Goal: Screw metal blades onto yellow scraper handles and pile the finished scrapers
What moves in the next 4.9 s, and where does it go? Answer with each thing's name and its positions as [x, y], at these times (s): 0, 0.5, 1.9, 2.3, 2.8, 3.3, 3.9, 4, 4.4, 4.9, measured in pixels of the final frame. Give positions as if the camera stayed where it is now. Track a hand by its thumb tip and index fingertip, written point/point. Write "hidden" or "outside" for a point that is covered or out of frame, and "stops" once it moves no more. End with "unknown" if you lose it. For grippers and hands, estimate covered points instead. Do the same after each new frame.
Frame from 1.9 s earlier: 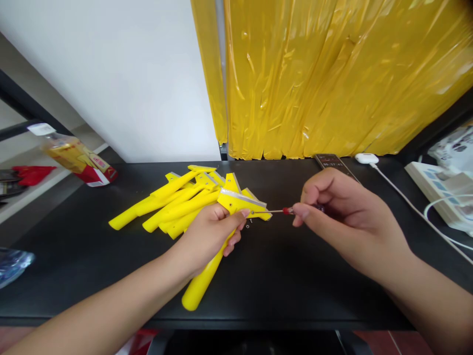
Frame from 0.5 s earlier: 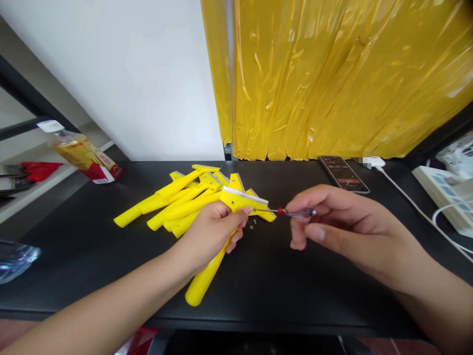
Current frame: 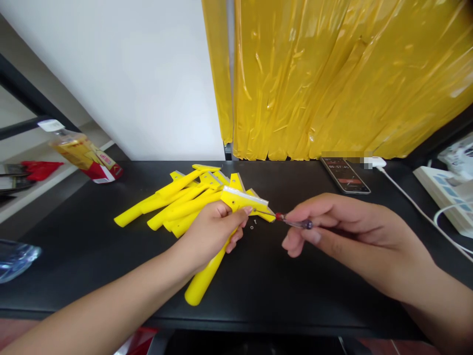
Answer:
yellow scraper with metal blade: [220, 248] [221, 247] [231, 227] [243, 240] [261, 264] [255, 251] [246, 254] [246, 252] [244, 251] [240, 239]
small screwdriver with dark red handle: [285, 218] [293, 219] [271, 242] [281, 232] [297, 213] [301, 209] [322, 179] [347, 152] stops
left hand: [255, 208]/[243, 225] [253, 208]/[241, 225] [236, 187]/[248, 197] [252, 206]/[269, 229] [280, 240]/[281, 259] [274, 230]/[270, 253] [272, 229]/[269, 229] [270, 229]/[269, 228] [270, 226]/[271, 225] [257, 212]/[259, 213]
right hand: [303, 240]/[292, 227] [294, 230]/[289, 225] [273, 241]/[249, 228] [274, 235]/[265, 238] [274, 220]/[279, 231] [285, 210]/[278, 228] [304, 178]/[296, 182] [329, 157]/[320, 152] [332, 163]/[335, 155] [335, 159]/[333, 151]

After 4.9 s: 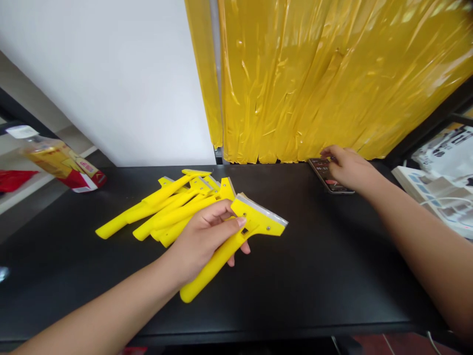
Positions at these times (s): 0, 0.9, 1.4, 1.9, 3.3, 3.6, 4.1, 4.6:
yellow scraper with metal blade: [230, 247] [215, 226] [215, 224] [216, 224] [232, 260] [232, 260] [232, 260] [229, 268]
small screwdriver with dark red handle: [331, 158] [281, 204] [266, 200] [266, 201] [288, 193] [287, 194] [295, 203] [298, 243]
tiny metal screw: hidden [244, 229] [246, 226] [247, 227] [252, 218] [251, 218] [252, 220] [252, 226]
left hand: [247, 217]/[249, 218] [220, 191]/[218, 192] [222, 191]/[218, 192] [223, 191]/[219, 193] [253, 222]/[251, 227] [253, 222]/[253, 227] [256, 223]/[252, 229] [260, 228]/[250, 234]
right hand: [321, 162]/[320, 154] [269, 179]/[279, 205] [263, 178]/[267, 198] [261, 178]/[266, 198] [303, 155]/[294, 183] [302, 157]/[293, 185] [304, 177]/[296, 205] [284, 256]/[286, 261]

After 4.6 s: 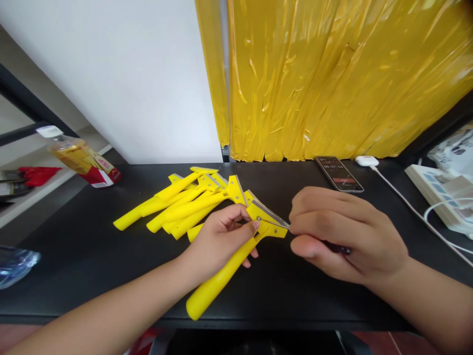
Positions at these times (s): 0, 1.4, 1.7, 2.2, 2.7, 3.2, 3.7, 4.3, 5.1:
yellow scraper with metal blade: [236, 259] [232, 237] [235, 236] [233, 233] [234, 231] [229, 235] stops
small screwdriver with dark red handle: [303, 235] [287, 205] [287, 206] [287, 201] [292, 218] [281, 203] [278, 199] [276, 205] [272, 207]
tiny metal screw: [259, 219] [247, 202] [248, 200] [249, 198] hidden hidden hidden hidden hidden
left hand: [266, 223]/[256, 228] [252, 207]/[245, 209] [250, 206]/[244, 208] [248, 202]/[243, 205] [249, 202]/[245, 205] [250, 202]/[242, 206] [248, 200]/[242, 201] [247, 200]/[240, 202] [244, 198]/[243, 192]
right hand: [290, 245]/[291, 251] [294, 218]/[291, 211] [300, 221]/[293, 220] [294, 212]/[285, 205] [288, 235]/[274, 221] [289, 211]/[288, 204] [287, 208]/[284, 204] [283, 208]/[284, 214] [281, 212]/[284, 219]

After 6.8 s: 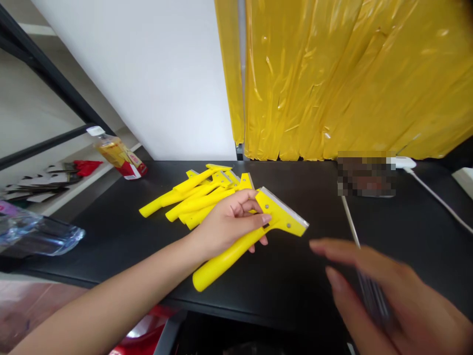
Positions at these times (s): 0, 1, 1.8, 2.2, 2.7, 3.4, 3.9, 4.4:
yellow scraper with metal blade: [246, 243] [293, 219] [265, 215] [267, 208] stops
small screwdriver with dark red handle: [362, 261] [330, 174] [333, 154] [333, 176] [329, 176] [327, 178] [320, 183] [324, 186]
pile of yellow scrapers: hidden [175, 190] [178, 201] stops
left hand: [276, 218]/[269, 210] [248, 202]/[249, 180] [284, 193]/[280, 201] [284, 192]/[282, 208] [280, 193]/[279, 210] [286, 194]/[279, 209] [279, 191]/[277, 205] [282, 198]/[279, 210]
right hand: [323, 305]/[326, 256] [314, 181]/[317, 176] [327, 154]/[317, 155] [326, 176]/[331, 173] [324, 181]/[325, 175] [318, 179]/[325, 172] [317, 187]/[319, 186] [324, 190]/[321, 178]

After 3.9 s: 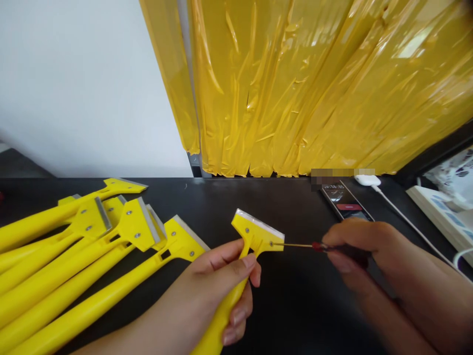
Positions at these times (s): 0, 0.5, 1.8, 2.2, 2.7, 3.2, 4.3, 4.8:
yellow scraper with metal blade: [236, 283] [239, 287] [238, 294] [239, 292] [237, 294] stops
small screwdriver with dark red handle: [325, 248] [334, 256] hidden [335, 254] [344, 267] [338, 260] stops
left hand: [255, 252]/[254, 278] [262, 263]/[258, 288] stops
right hand: [324, 259]/[323, 251] [334, 262]/[327, 239] unknown

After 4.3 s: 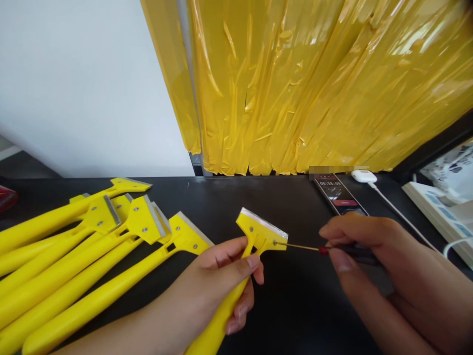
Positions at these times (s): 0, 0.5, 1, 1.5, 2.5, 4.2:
yellow scraper with metal blade: [236, 282] [237, 281] [237, 280] [238, 285] [237, 306] [238, 308]
small screwdriver with dark red handle: [330, 250] [328, 249] [325, 243] [322, 246] [333, 283] [330, 269]
left hand: [261, 252]/[258, 277] [261, 253]/[258, 278] [261, 250]/[258, 275] [262, 257]/[258, 283] [281, 291]/[262, 306] [281, 294]/[265, 313]
right hand: [331, 254]/[319, 236] [330, 251]/[320, 241] [327, 255]/[319, 230] [332, 254]/[323, 243] [342, 294]/[315, 292] [343, 287]/[323, 267]

